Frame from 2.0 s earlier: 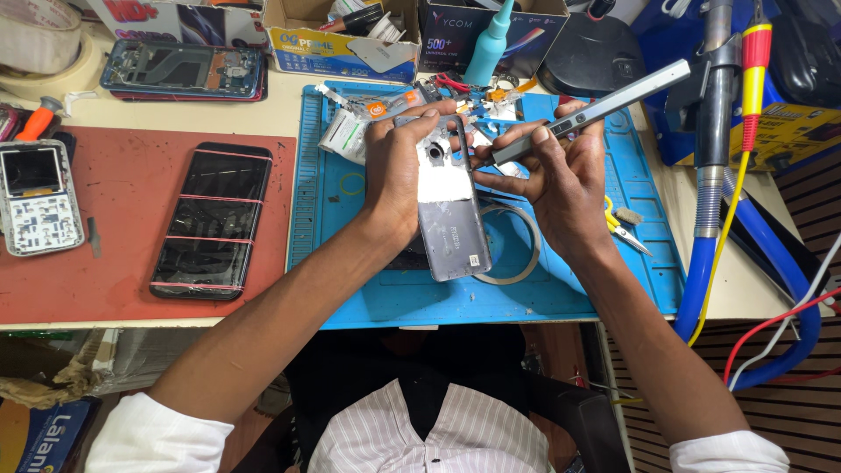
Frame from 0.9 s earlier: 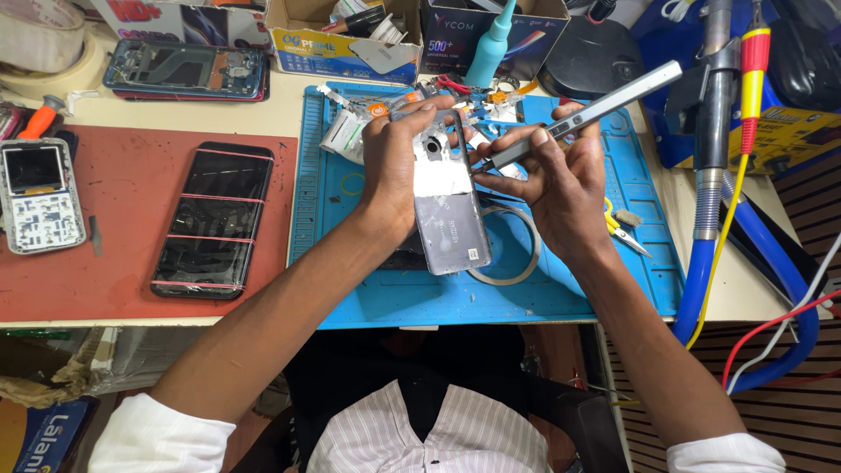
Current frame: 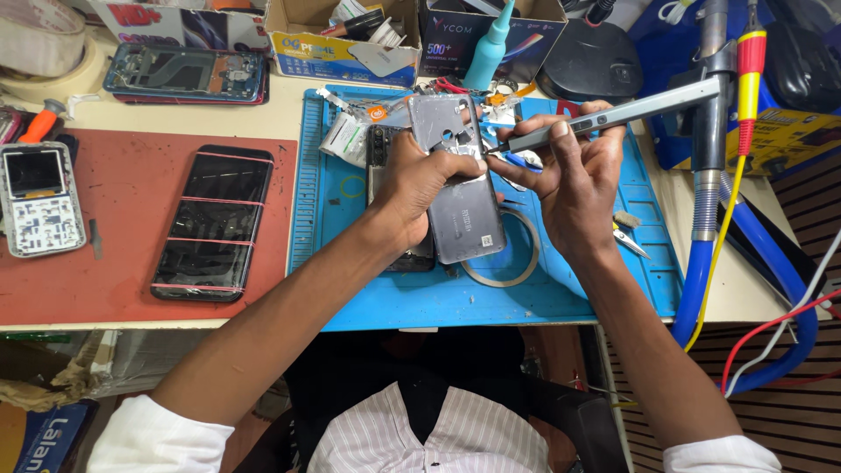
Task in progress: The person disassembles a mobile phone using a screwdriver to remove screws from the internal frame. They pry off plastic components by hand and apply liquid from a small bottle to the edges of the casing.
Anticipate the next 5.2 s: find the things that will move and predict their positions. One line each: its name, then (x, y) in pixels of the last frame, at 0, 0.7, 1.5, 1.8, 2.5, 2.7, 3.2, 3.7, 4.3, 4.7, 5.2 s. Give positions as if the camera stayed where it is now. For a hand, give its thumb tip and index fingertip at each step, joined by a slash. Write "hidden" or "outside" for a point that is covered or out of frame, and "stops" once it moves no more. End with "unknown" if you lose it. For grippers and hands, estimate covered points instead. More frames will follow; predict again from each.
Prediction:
grey phone back cover: (456, 180) (452, 174) (451, 173) (450, 173) (448, 173) (447, 173) (444, 169) (442, 166) (437, 162) stops
grey pen-shaped electric screwdriver: (607, 118) (608, 118) (607, 118) (605, 118) (601, 119) (600, 120) (596, 120) (593, 120) (588, 123) stops
left hand: (480, 166)/(484, 132) (478, 165)/(470, 128) (469, 160)/(469, 129) (471, 159)/(471, 123) (466, 158)/(469, 120) (465, 159)/(467, 120) (458, 153)/(460, 106) (457, 149)/(457, 102) (451, 146)/(452, 99) stops
right hand: (563, 123)/(578, 108) (559, 124)/(576, 109) (557, 126)/(573, 112) (557, 126)/(572, 112) (555, 129)/(571, 116) (554, 127)/(571, 116) (552, 129)/(568, 115) (550, 131)/(566, 115) (544, 134)/(559, 118) stops

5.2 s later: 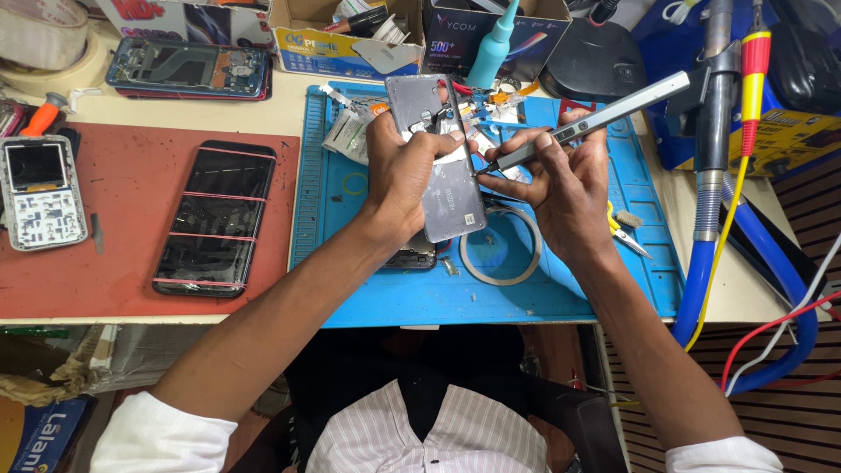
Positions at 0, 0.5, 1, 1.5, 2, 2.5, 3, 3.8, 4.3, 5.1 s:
grey phone back cover: (438, 159) (434, 154) (433, 155) (432, 155) (428, 150) (427, 150) (425, 150) stops
grey pen-shaped electric screwdriver: (587, 124) (585, 125) (583, 126) (582, 126) (580, 127) (577, 129) (577, 129) (573, 131) stops
left hand: (451, 140)/(451, 94) (449, 134)/(447, 87) (447, 134)/(445, 89) (446, 134)/(445, 90) (445, 130)/(440, 84) (443, 130)/(438, 83) (442, 127)/(436, 84) stops
right hand: (545, 136)/(560, 116) (545, 139)/(557, 121) (543, 139)/(556, 125) (542, 139)/(556, 124) (542, 140)/(554, 123) (541, 144)/(553, 124) (540, 145)/(554, 124) (538, 149)/(549, 128) stops

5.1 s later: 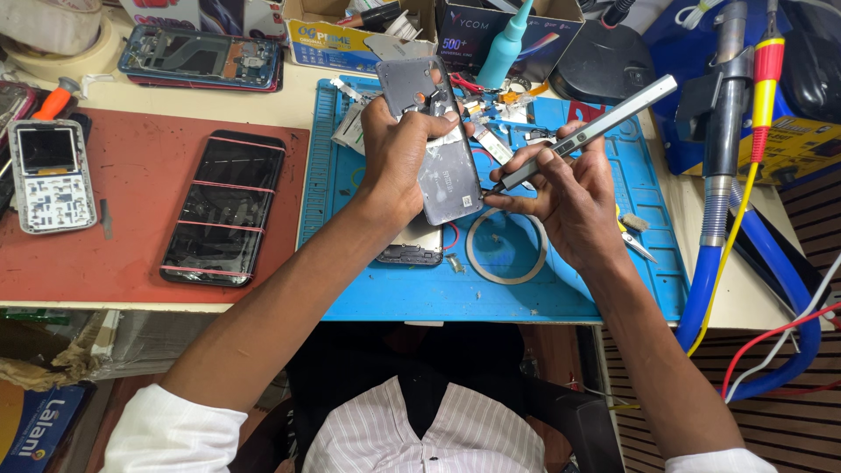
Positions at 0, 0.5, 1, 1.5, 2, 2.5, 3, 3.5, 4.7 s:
grey phone back cover: (432, 142) (433, 142) (463, 155) (493, 243) (486, 243) stops
grey pen-shaped electric screwdriver: (583, 134) (582, 134) (608, 124) (603, 134) (612, 150) (461, 194) (461, 211) (454, 217) (445, 217)
left hand: (448, 122)/(445, 76) (448, 121)/(445, 74) (498, 157)/(451, 70) (531, 205)/(540, 120) (509, 134)/(512, 102) (512, 110)/(515, 104) (532, 155)/(534, 142) (526, 154)/(520, 154) (526, 154)/(523, 163)
right hand: (548, 151)/(558, 131) (548, 152)/(558, 130) (590, 133)/(586, 111) (591, 132)/(595, 124) (576, 143)/(607, 135) (557, 145)/(568, 136) (551, 134)/(553, 129) (532, 150)/(536, 136) (539, 161)/(540, 147)

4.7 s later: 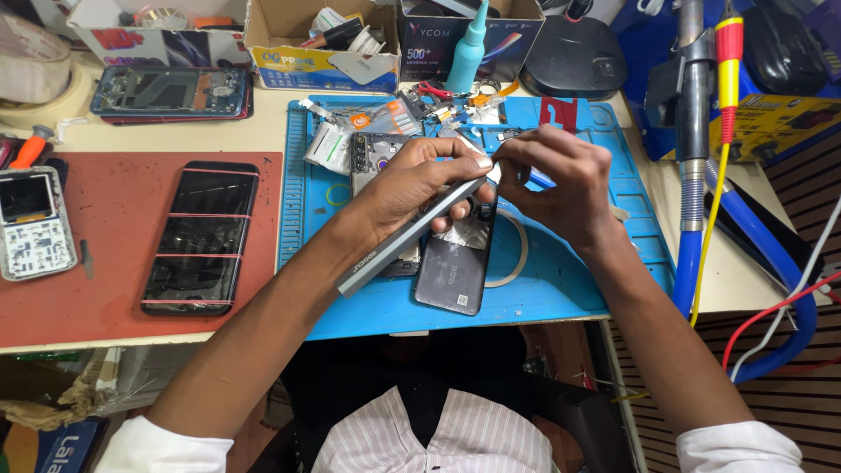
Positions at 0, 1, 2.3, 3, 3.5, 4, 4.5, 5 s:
grey phone back cover: (456, 251) (456, 251) (456, 251) (456, 251) (456, 251) (461, 257) (462, 194) (455, 208)
grey pen-shaped electric screwdriver: (415, 230) (410, 238) (415, 241) hidden hidden (263, 211) stops
teal squeeze bottle: (468, 54) (468, 54) (468, 54) (468, 54) (468, 54) (464, 57) (524, 56) (515, 178)
left hand: (486, 161)/(486, 170) (489, 176)/(484, 167) (484, 174)/(477, 179) (425, 112)/(409, 105) (318, 144)/(306, 105) (491, 249)/(456, 160) (452, 149)/(468, 130) (404, 109)/(492, 142)
right hand: (504, 165)/(501, 152) (526, 149)/(517, 151) (515, 135)/(517, 134) (498, 163)/(491, 149) (491, 142)/(496, 127) (448, 66)/(488, 34) (512, 60)/(518, 21) (510, 201)/(506, 153)

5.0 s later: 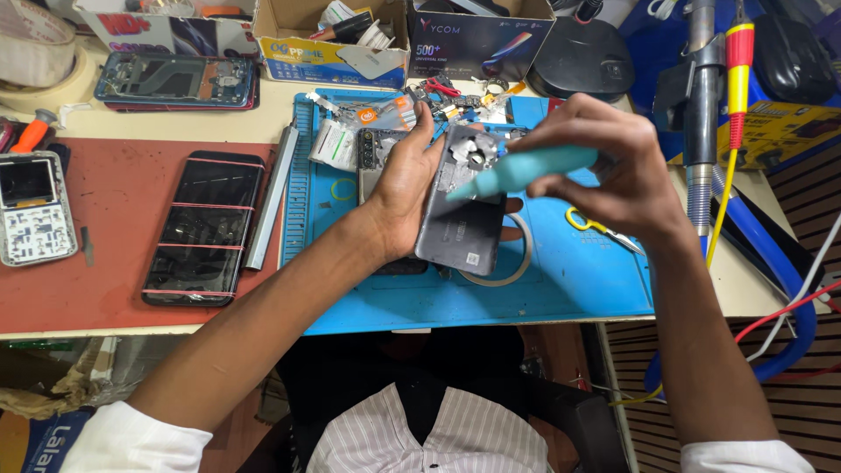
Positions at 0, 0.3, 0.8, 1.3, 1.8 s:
teal squeeze bottle: (528, 171) (503, 203) (490, 201) (510, 152) (540, 118)
right hand: (521, 195)/(519, 146) (497, 230)/(484, 181) (492, 223)/(470, 182) (504, 171)/(499, 128) (523, 139)/(530, 96)

